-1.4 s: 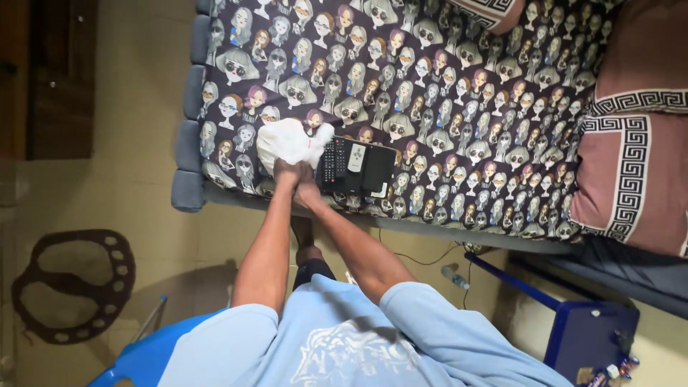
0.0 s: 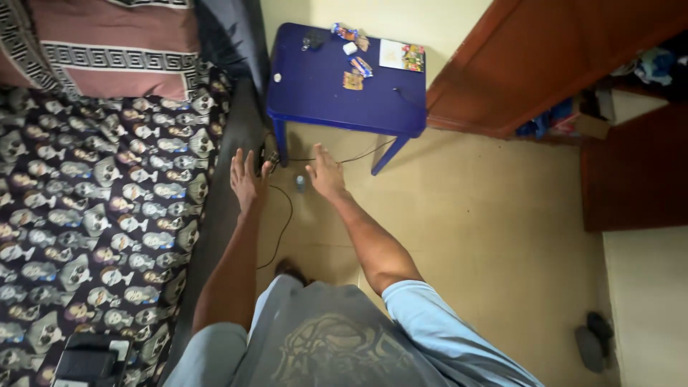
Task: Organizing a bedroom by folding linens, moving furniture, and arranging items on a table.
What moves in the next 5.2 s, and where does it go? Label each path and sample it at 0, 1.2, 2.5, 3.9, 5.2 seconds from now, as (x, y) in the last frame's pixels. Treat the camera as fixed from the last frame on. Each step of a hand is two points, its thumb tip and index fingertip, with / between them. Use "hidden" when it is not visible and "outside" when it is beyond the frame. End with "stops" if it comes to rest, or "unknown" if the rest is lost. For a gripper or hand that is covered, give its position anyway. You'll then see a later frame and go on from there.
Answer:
small black case: (315, 39) (315, 39) (288, 37) (172, 349) outside
small white square case: (349, 48) (349, 48) (303, 32) (181, 299) (86, 350)
left hand: (269, 163)/(251, 152) (338, 33)/(319, 20) (294, 58)/(280, 35) (196, 337)/(165, 355) (119, 356)/(110, 381)
right hand: (308, 165)/(317, 143) (347, 49)/(352, 33) (308, 35)/(299, 29) (191, 300)/(169, 299) (111, 346)/(82, 343)

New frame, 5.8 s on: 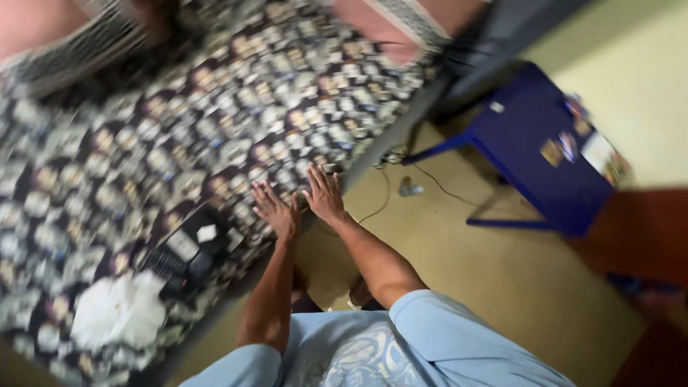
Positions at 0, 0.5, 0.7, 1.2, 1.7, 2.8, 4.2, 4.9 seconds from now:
white book with colorful cover: (605, 159) (605, 159) (605, 159) (605, 159) (605, 159) (602, 155) (370, 280) (277, 221)
left hand: (295, 194)/(264, 182) (446, 192)/(422, 168) (484, 186)/(466, 162) (525, 188)/(520, 165) (553, 173)/(553, 150) (587, 152)/(577, 146) (351, 286)/(354, 284) (284, 240)/(274, 239)
right hand: (304, 191)/(306, 170) (464, 191)/(475, 180) (501, 197)/(512, 189) (547, 195)/(555, 191) (573, 178)/(577, 179) (606, 163)/(605, 168) (375, 272)/(364, 262) (301, 215)/(292, 202)

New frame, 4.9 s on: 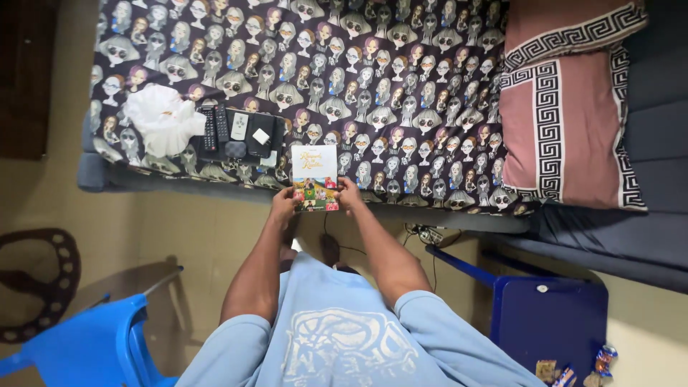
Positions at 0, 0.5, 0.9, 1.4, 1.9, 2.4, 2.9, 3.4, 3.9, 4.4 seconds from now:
white book with colorful cover: (315, 177) (309, 151) (311, 143) (304, 147) stops
crumpled brown banknote: (592, 379) (592, 379) (592, 379) (592, 379) (592, 379) (592, 379) (592, 379) (592, 379) (582, 367) (562, 361)
left hand: (304, 195)/(298, 187) (296, 185)/(293, 178) (301, 183)/(292, 180) (342, 183)/(337, 185) (415, 286)/(409, 279) (456, 378)/(454, 367) outside/(511, 386) outside/(576, 386) outside/(593, 382) (566, 365)/(561, 347)
right hand: (332, 194)/(337, 178) (327, 179)/(334, 166) (324, 171)/(332, 165) (352, 192)/(356, 190) (412, 301)/(421, 294) outside outside (566, 379)/(561, 374) (566, 366)/(576, 371) (550, 357)/(547, 355)

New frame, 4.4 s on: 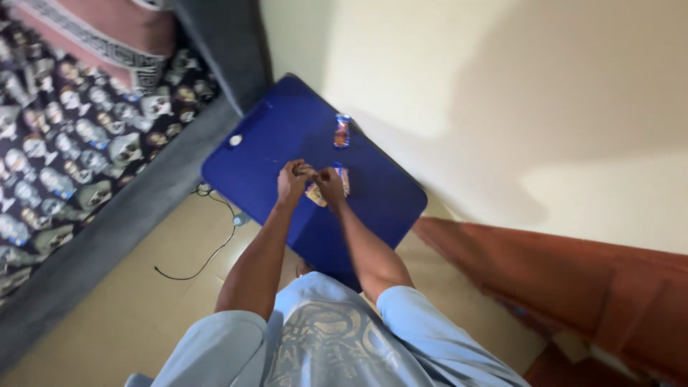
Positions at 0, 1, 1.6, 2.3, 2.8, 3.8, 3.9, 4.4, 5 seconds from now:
crumpled brown banknote: (305, 172) outside outside outside outside outside outside hidden hidden
black cable: (288, 229) (288, 229) (288, 229) (288, 229) (288, 229) (288, 229) (288, 229) (288, 229) (363, 235)
left hand: (313, 171)/(303, 161) (14, 345)/(5, 341) outside outside outside (178, 314)/(177, 303) (198, 313)/(200, 303) (250, 286)/(252, 283) (334, 271)/(332, 266)
right hand: (312, 175)/(317, 174) outside/(8, 344) outside outside outside (222, 340)/(232, 335) (241, 337)/(246, 332) (279, 333)/(284, 329) (365, 270)/(371, 269)

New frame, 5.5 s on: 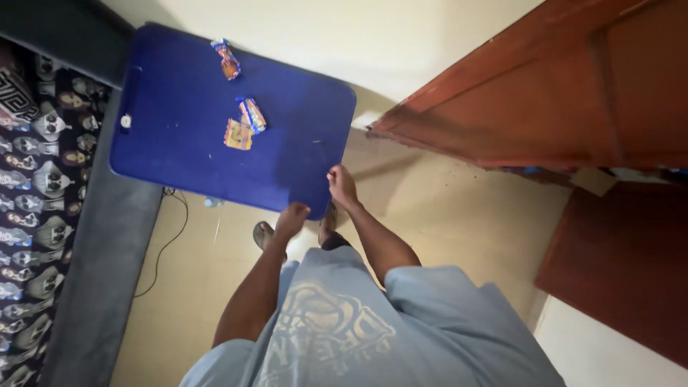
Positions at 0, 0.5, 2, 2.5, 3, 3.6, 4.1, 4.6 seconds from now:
black cable: (327, 159) (383, 170) (362, 165) stops
left hand: (310, 208)/(307, 206) (327, 206)/(323, 204) (298, 304)/(298, 303) (279, 272)/(277, 271) (261, 226)/(260, 226) (160, 141)/(149, 136) (188, 144)/(177, 129) (178, 233)/(141, 228)
right hand: (329, 173)/(331, 173) (394, 162)/(397, 161) (335, 272)/(337, 261) (340, 219)/(341, 212) (319, 153)/(321, 157) (271, 144)/(274, 147) (273, 154)/(274, 157) (203, 207)/(191, 178)

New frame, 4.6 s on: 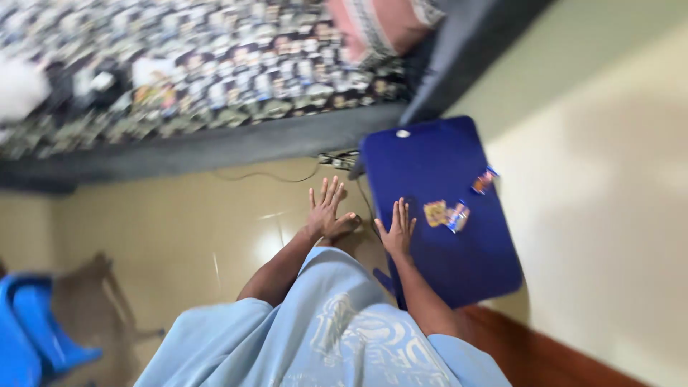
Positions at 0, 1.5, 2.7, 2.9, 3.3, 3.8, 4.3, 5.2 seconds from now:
left hand: (356, 216)/(343, 185) outside outside outside outside outside outside outside
right hand: (376, 220)/(396, 202) outside outside outside outside outside outside (418, 381)/(422, 363)

